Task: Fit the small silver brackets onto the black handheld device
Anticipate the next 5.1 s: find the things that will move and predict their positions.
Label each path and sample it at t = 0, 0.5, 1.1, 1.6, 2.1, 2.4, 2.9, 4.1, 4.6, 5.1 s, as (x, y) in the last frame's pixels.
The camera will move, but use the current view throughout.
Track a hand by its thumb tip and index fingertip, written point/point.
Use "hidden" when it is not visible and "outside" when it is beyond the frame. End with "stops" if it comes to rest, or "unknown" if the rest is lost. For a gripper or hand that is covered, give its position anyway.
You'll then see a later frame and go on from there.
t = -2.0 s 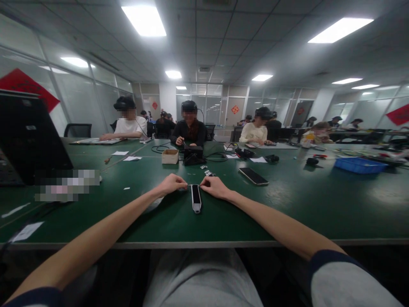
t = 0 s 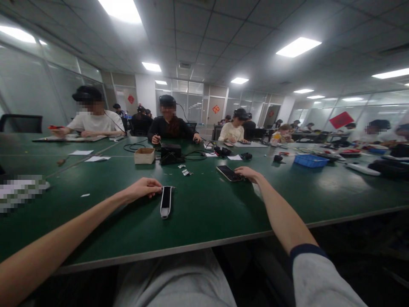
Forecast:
right hand: (236, 173)/(234, 171) (229, 168)/(234, 174) (218, 171)/(226, 172) (218, 167)/(229, 162) (217, 166)/(229, 158) (218, 166)/(229, 161) (214, 171)/(222, 166) (187, 176)/(187, 174) unknown

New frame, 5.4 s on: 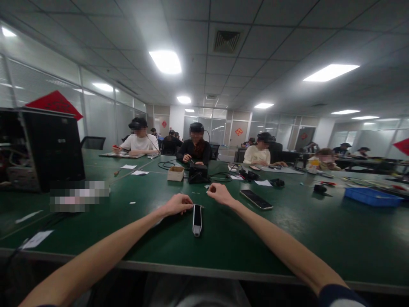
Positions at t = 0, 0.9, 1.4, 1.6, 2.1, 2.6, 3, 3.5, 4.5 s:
left hand: (196, 207)/(193, 207) (194, 200)/(195, 198) (192, 202)/(193, 201) (194, 202)/(194, 201) (199, 206)/(197, 204) (198, 206)/(197, 205) (193, 203)/(193, 203) (190, 207)/(190, 206) (192, 208)/(192, 206)
right hand: (210, 193)/(210, 193) (204, 202)/(202, 198) (205, 202)/(201, 201) (205, 202)/(201, 202) (200, 204)/(198, 204) (199, 206)/(199, 205) (203, 204)/(203, 204) (206, 207)/(206, 209) (205, 207)/(206, 209)

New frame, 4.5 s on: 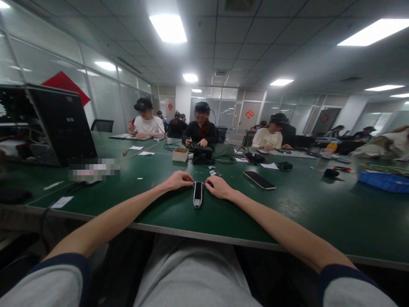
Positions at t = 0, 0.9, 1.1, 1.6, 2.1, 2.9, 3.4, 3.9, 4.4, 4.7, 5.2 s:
right hand: (206, 184)/(207, 186) (206, 184)/(206, 186) (206, 184)/(206, 186) (206, 184)/(206, 186) (206, 184)/(206, 186) (206, 185)/(206, 186) (205, 185)/(206, 186) (227, 174)/(225, 172) (217, 174)/(220, 169) stops

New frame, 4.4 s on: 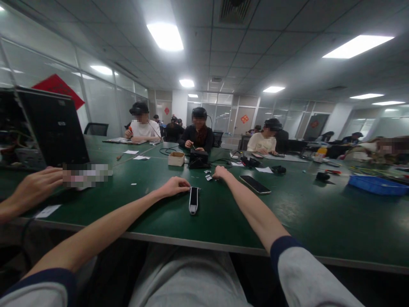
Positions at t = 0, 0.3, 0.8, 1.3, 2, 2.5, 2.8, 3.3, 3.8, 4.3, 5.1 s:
right hand: (213, 179)/(216, 174) (214, 179)/(217, 172) (215, 179)/(217, 173) (214, 177)/(213, 171) (207, 180)/(208, 181) (203, 188)/(203, 190) (204, 190)/(202, 191) (202, 190)/(202, 191) stops

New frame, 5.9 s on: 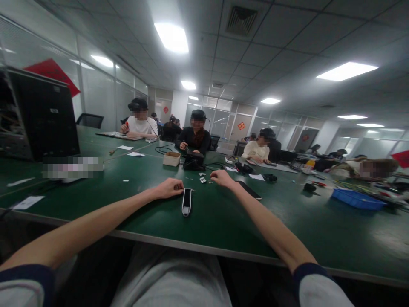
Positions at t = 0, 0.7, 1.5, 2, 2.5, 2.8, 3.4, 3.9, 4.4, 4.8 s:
right hand: (211, 181)/(209, 180) (209, 183)/(211, 178) (207, 181)/(209, 180) (209, 183)/(211, 180) (209, 181)/(209, 177) (203, 179)/(201, 178) (198, 190)/(195, 190) (196, 192)/(193, 191) (194, 193)/(193, 192) (193, 194)/(192, 191)

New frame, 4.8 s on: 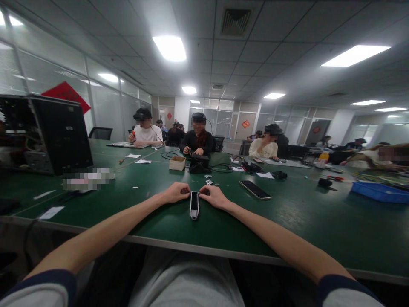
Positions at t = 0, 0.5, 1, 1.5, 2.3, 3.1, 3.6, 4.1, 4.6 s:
small silver bracket: hidden hidden hidden hidden (206, 181) (187, 178) (188, 191) stops
left hand: (191, 195)/(190, 194) (191, 195)/(190, 195) (190, 195)/(189, 194) (190, 194)/(191, 195) (193, 194)/(195, 194) (190, 181)/(189, 179) (188, 190)/(187, 188) (190, 190)/(190, 188) (191, 193)/(192, 191)
right hand: (200, 196)/(199, 193) (200, 196)/(199, 193) (200, 195)/(199, 194) (199, 194)/(197, 194) (212, 185)/(207, 183) (191, 179)/(191, 177) (206, 193)/(206, 194) stops

